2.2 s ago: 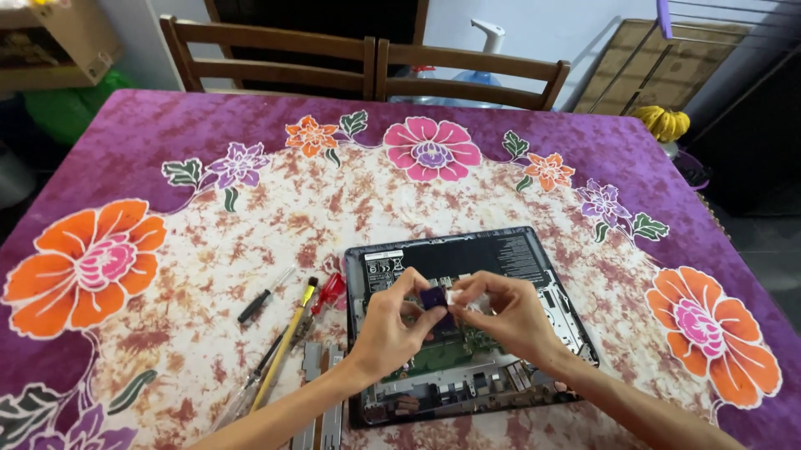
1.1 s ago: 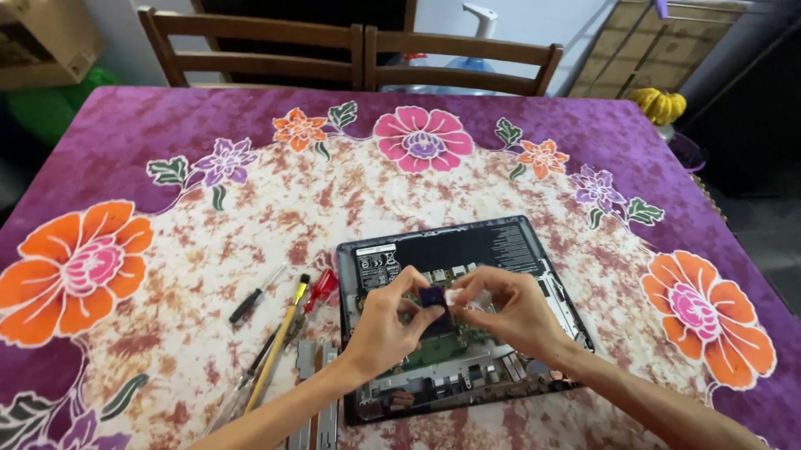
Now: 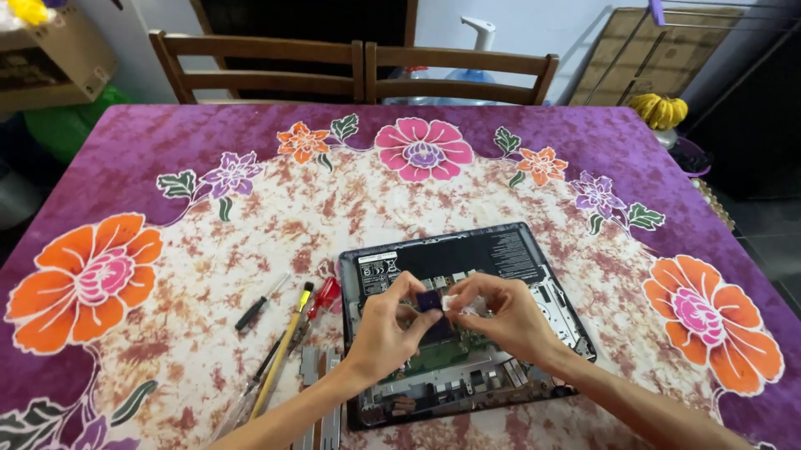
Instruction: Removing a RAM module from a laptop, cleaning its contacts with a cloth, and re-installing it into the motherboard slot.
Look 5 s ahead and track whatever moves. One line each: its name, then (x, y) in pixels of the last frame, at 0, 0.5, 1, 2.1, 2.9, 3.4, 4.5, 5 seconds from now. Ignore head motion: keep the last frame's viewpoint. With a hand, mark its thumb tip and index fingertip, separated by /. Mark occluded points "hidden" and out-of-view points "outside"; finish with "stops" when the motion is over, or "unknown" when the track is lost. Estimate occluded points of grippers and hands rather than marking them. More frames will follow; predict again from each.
dark blue RAM module: (433, 312) (430, 309) (430, 308) (434, 312) (430, 302) (428, 294) (435, 284) (438, 282)
small white cleaning cloth: (449, 302) (449, 308) (450, 309) (448, 296) (453, 318) (454, 299) (458, 279) (453, 278)
left hand: (442, 315)/(424, 308) (438, 310)/(419, 302) (438, 311)/(420, 300) (441, 314)/(426, 305) (437, 304)/(417, 297) (439, 304)/(431, 295) (437, 303)/(444, 310) (440, 314)/(443, 320)
right hand: (449, 315)/(455, 314) (448, 320)/(455, 322) (450, 321)/(453, 322) (450, 308)/(452, 307) (456, 328)/(459, 328) (455, 319)/(460, 307) (479, 296)/(463, 287) (467, 321)/(437, 295)

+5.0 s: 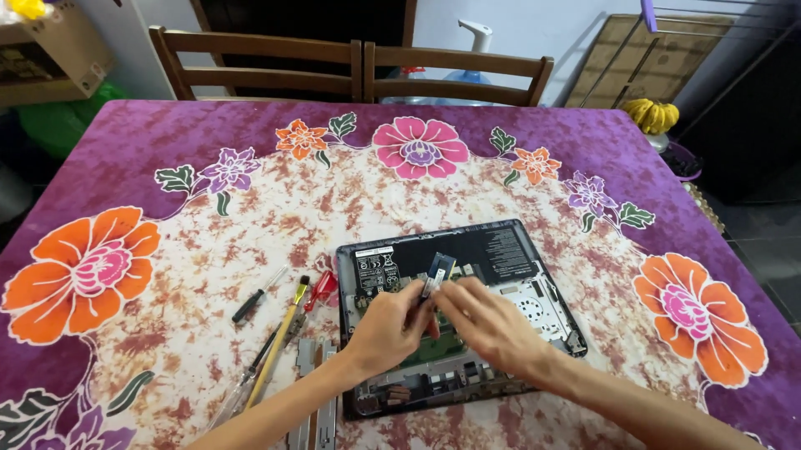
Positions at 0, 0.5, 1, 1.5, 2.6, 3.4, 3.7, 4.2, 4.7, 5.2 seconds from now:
right hand: (464, 317)/(434, 290) (474, 285)/(448, 271) (463, 305)/(441, 286) (464, 314)/(438, 289) (452, 293)/(447, 289) (456, 292)/(446, 289) (459, 292)/(449, 285) (453, 305)/(443, 305) (450, 314)/(440, 298) (449, 307)/(437, 292)

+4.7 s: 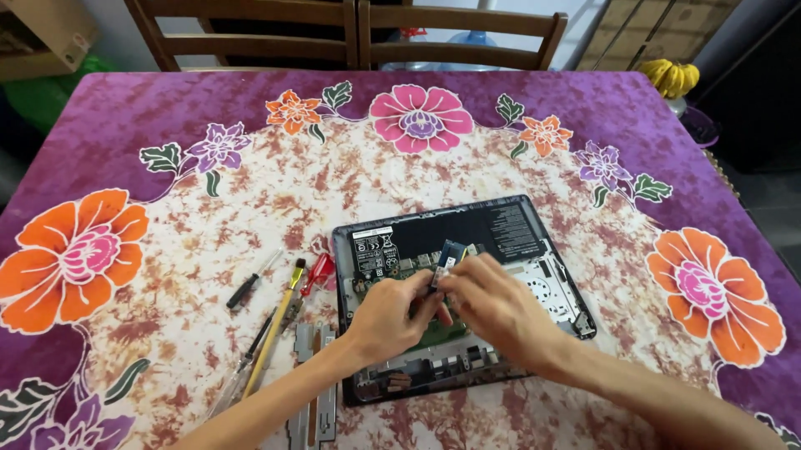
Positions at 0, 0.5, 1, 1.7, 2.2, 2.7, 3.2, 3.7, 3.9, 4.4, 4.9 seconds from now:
small white cleaning cloth: hidden hidden (441, 287) hidden hidden (446, 281) (445, 281) (444, 281) (443, 281) (446, 272) (449, 264)
right hand: (451, 298)/(441, 281) (451, 290)/(437, 276) (448, 296)/(441, 296) (452, 300)/(443, 279) (454, 308)/(445, 291) (453, 305)/(445, 282) (461, 297)/(447, 274) (463, 282)/(450, 269) (467, 296)/(445, 291) (475, 303)/(444, 287) (468, 284)/(449, 269)

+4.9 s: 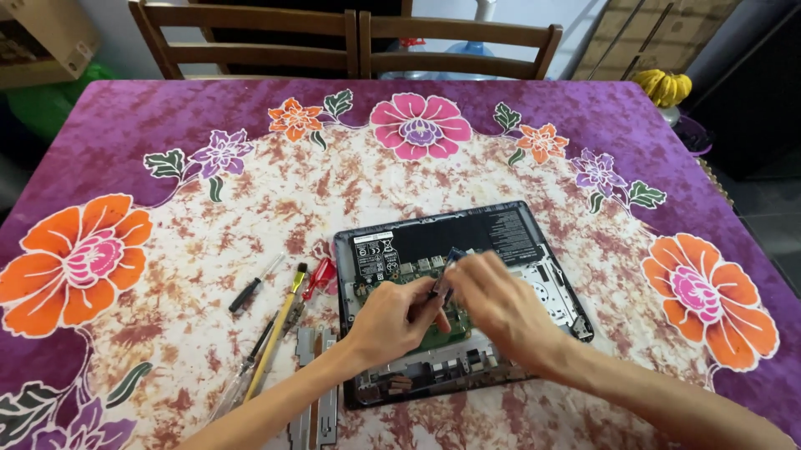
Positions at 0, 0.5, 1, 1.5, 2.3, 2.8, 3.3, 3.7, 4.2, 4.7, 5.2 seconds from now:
dark blue RAM module: (447, 271) (444, 277) (449, 274) (454, 272) (447, 278) (445, 279) (449, 269) (451, 271) (448, 275) (445, 276) (441, 293)
small white cleaning cloth: (449, 268) (452, 260) (447, 273) (443, 285) (454, 251) hidden hidden hidden (461, 252) (462, 257) (455, 271)
right hand: (468, 287)/(449, 272) (463, 281)/(453, 265) (465, 292)/(448, 274) (463, 305)/(445, 294) (465, 270)/(454, 267) (460, 285)/(449, 282) (459, 290)/(448, 298) (462, 300)/(446, 280) (469, 272)/(461, 270) (468, 277)/(458, 270) (456, 286)/(438, 288)

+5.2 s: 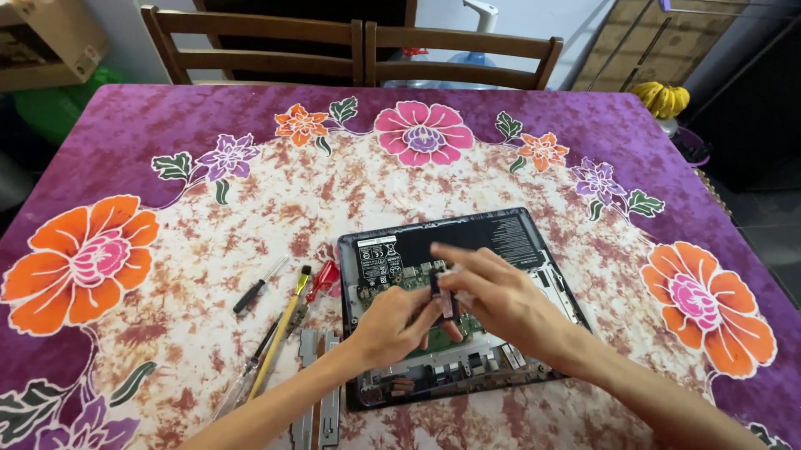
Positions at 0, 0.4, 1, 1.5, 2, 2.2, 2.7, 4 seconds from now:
dark blue RAM module: (443, 296) (446, 294) (434, 277) (439, 285) (444, 290) (442, 293) (441, 290) (446, 295)
small white cleaning cloth: (457, 274) (451, 285) (442, 302) (449, 304) (447, 297) (446, 295) (443, 288) hidden
left hand: (452, 305)/(448, 325) (453, 300)/(454, 319) (439, 293)/(428, 327) (443, 297)/(428, 328) (447, 301)/(444, 329) (450, 300)/(435, 332) (447, 302)/(446, 332) (445, 302)/(439, 335)
right hand: (458, 290)/(440, 291) (466, 283)/(444, 275) (448, 317)/(445, 294) (451, 326)/(448, 308) (467, 304)/(462, 287) (457, 292)/(444, 284) (453, 304)/(446, 289) (457, 286)/(450, 273)

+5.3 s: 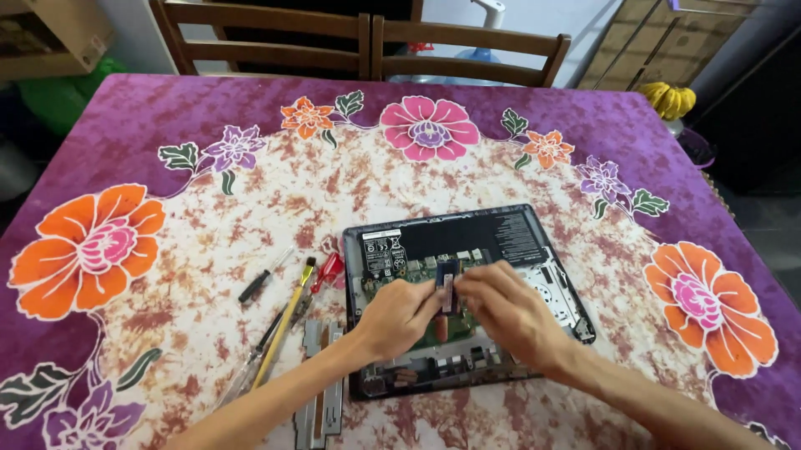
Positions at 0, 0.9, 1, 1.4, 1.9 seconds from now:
dark blue RAM module: (448, 286) (428, 258) (406, 260) (329, 334) (330, 355)
small white cleaning cloth: hidden (511, 351) (512, 352) (486, 333) (434, 337)
left hand: (449, 293)/(440, 326) (431, 279)/(435, 300) (403, 277)/(415, 281) (324, 347)/(335, 369) (330, 363)/(333, 394)
right hand: (462, 298)/(458, 282) (518, 343)/(505, 334) (516, 344)/(507, 335) (486, 343)/(480, 332) (441, 344)/(428, 330)

